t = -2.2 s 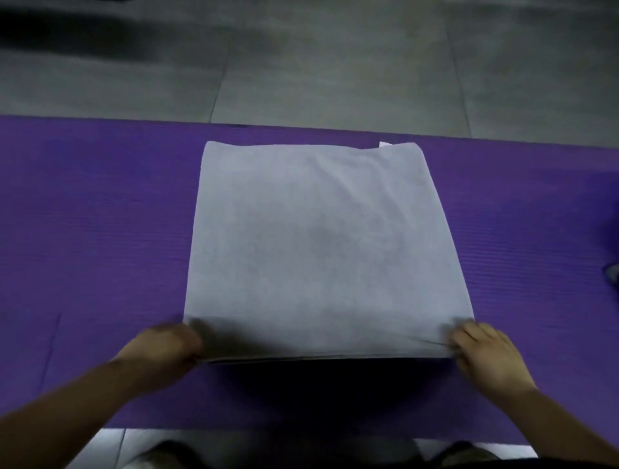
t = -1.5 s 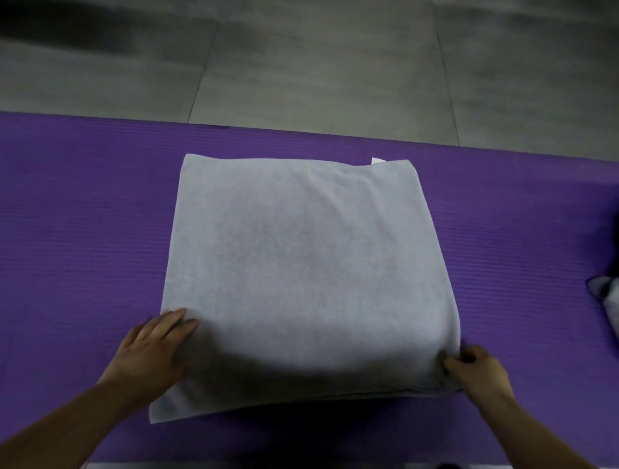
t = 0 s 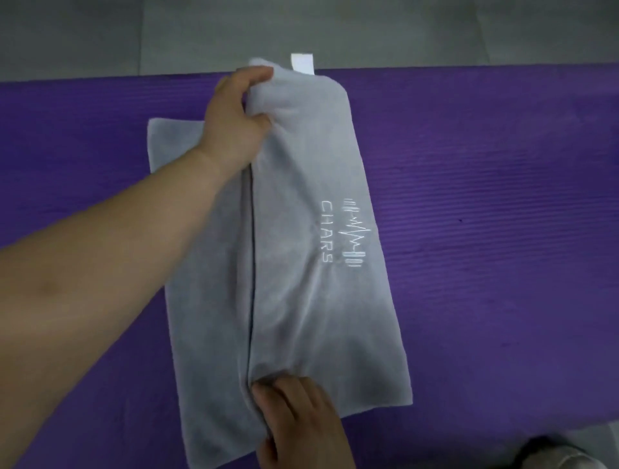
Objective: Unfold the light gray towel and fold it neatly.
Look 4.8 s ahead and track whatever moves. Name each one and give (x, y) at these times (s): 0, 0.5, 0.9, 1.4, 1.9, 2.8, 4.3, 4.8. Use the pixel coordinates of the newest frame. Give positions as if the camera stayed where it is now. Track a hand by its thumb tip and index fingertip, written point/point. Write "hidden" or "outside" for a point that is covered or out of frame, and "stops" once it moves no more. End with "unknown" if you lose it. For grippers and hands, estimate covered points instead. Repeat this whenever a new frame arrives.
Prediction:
light gray towel: (285, 261) (249, 269) (243, 271) (250, 279) (282, 359) (268, 293) (256, 280) (261, 268)
left hand: (257, 113)/(261, 68) (157, 147)/(149, 113) (199, 306)/(192, 262) (215, 453)/(208, 383) outside (160, 230)/(135, 204) (167, 279)/(159, 301) (234, 292)/(222, 259)
right hand: (261, 417)/(249, 379) outside/(177, 431) (288, 429)/(280, 409) (347, 426)/(334, 397) outside (315, 186)/(311, 164) (328, 219)/(335, 187) (323, 212)/(312, 188)

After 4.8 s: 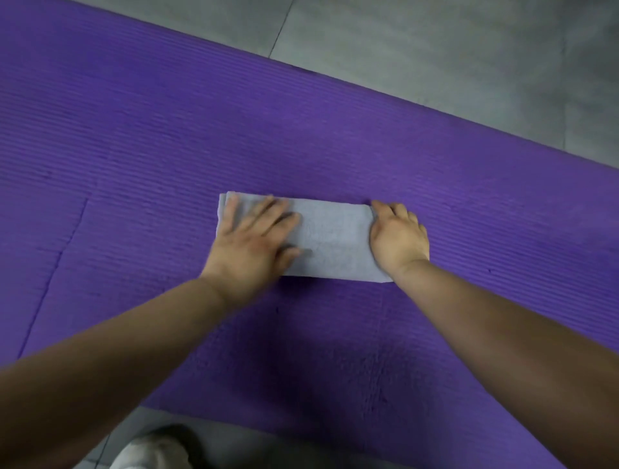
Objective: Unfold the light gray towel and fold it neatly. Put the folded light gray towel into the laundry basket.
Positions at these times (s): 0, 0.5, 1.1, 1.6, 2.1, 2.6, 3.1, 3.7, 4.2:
light gray towel: (311, 239) (311, 241) (316, 231) hidden hidden hidden hidden hidden outside
left hand: (290, 245)/(286, 219) (272, 230)/(253, 252) (265, 205)/(263, 203) unknown
right hand: (377, 215)/(373, 194) (329, 249)/(337, 203) (327, 259)/(350, 246) unknown

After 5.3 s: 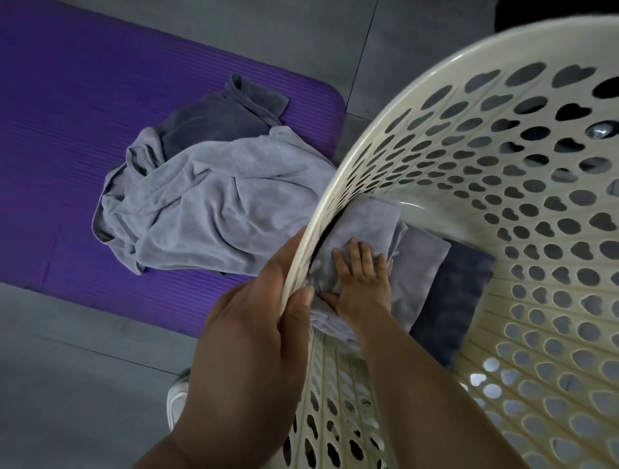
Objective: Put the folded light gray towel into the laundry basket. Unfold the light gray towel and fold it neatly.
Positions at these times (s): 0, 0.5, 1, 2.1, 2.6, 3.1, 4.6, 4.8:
light gray towel: (353, 256) (370, 268) (370, 268) (370, 268) (370, 268) (370, 268) hidden hidden
left hand: (317, 296)/(310, 221) (274, 286)/(281, 288) outside unknown
right hand: (315, 281)/(336, 240) (403, 300)/(386, 302) (131, 146)/(143, 125) unknown

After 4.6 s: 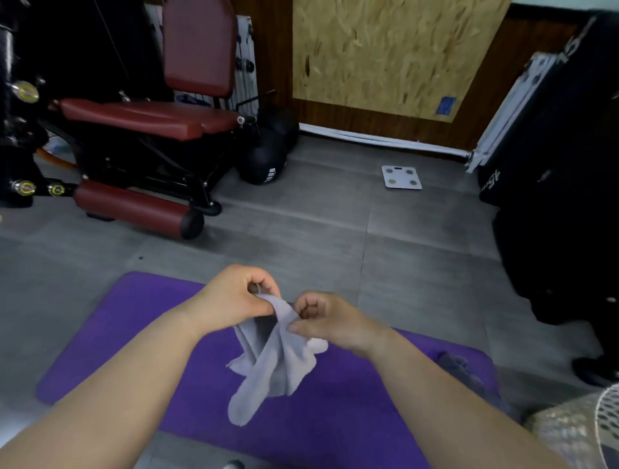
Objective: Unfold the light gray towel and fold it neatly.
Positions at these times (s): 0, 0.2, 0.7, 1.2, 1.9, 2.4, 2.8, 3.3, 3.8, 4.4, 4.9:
light gray towel: (274, 353) (216, 316) (236, 321) (262, 330) (314, 324) (312, 391) (310, 392) stops
left hand: (281, 309)/(285, 310) (218, 273)/(213, 273) (182, 266)/(182, 259) (192, 283)/(182, 284) (251, 312)/(250, 314) (270, 409)/(258, 407) (286, 401)/(294, 375) (285, 390)/(277, 380) (275, 398)/(273, 379) (287, 403)/(290, 385) (287, 401)/(294, 378)
right hand: (288, 327)/(296, 323) (241, 354)/(246, 351) (335, 316)/(343, 329) (395, 375)/(396, 373) (414, 363)/(419, 367) (362, 439)/(365, 445) (371, 437)/(384, 433) (397, 468)/outside (382, 391)/(391, 394) (381, 404)/(394, 405) (391, 454)/(392, 443)

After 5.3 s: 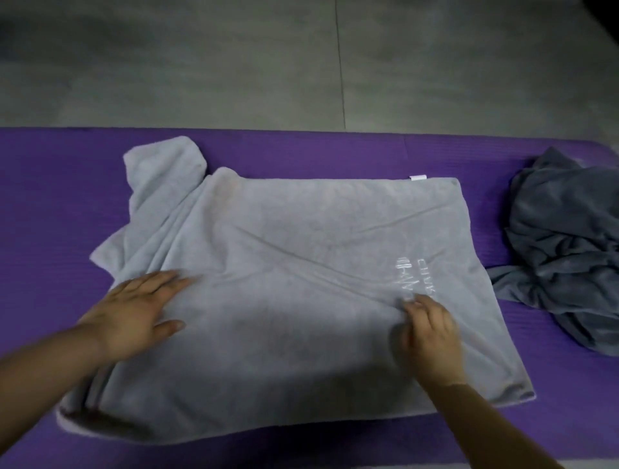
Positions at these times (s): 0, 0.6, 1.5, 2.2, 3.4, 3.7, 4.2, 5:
light gray towel: (285, 300) (219, 283) (69, 280) (81, 288) (24, 270) (47, 275) (39, 290) (60, 274)
left hand: (195, 318)/(185, 257) (74, 251)/(72, 240) outside outside/(5, 187) outside outside outside outside
right hand: (404, 327)/(401, 309) (274, 277)/(279, 250) (92, 257)/(119, 228) (106, 269)/(132, 237) (64, 294)/(101, 266) (9, 402)/(28, 382) (2, 450)/(5, 444) (85, 265)/(119, 241)

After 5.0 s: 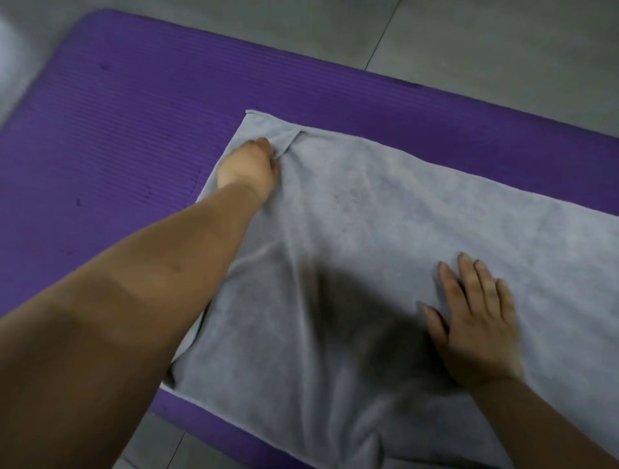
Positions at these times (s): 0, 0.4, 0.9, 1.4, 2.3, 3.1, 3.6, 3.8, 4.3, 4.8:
light gray towel: (406, 295) (396, 281) (411, 292) (523, 358) outside (611, 398) outside outside (604, 367) (499, 348)
left hand: (272, 151)/(263, 146) (271, 106)/(274, 90) (285, 110)/(278, 75) (496, 385)/(443, 368) outside outside/(602, 354) outside outside/(612, 349) outside (352, 329)/(346, 273)
right hand: (423, 289)/(443, 261) (424, 287)/(442, 261) (427, 283)/(441, 264) outside/(589, 327) outside outside outside outside outside outside

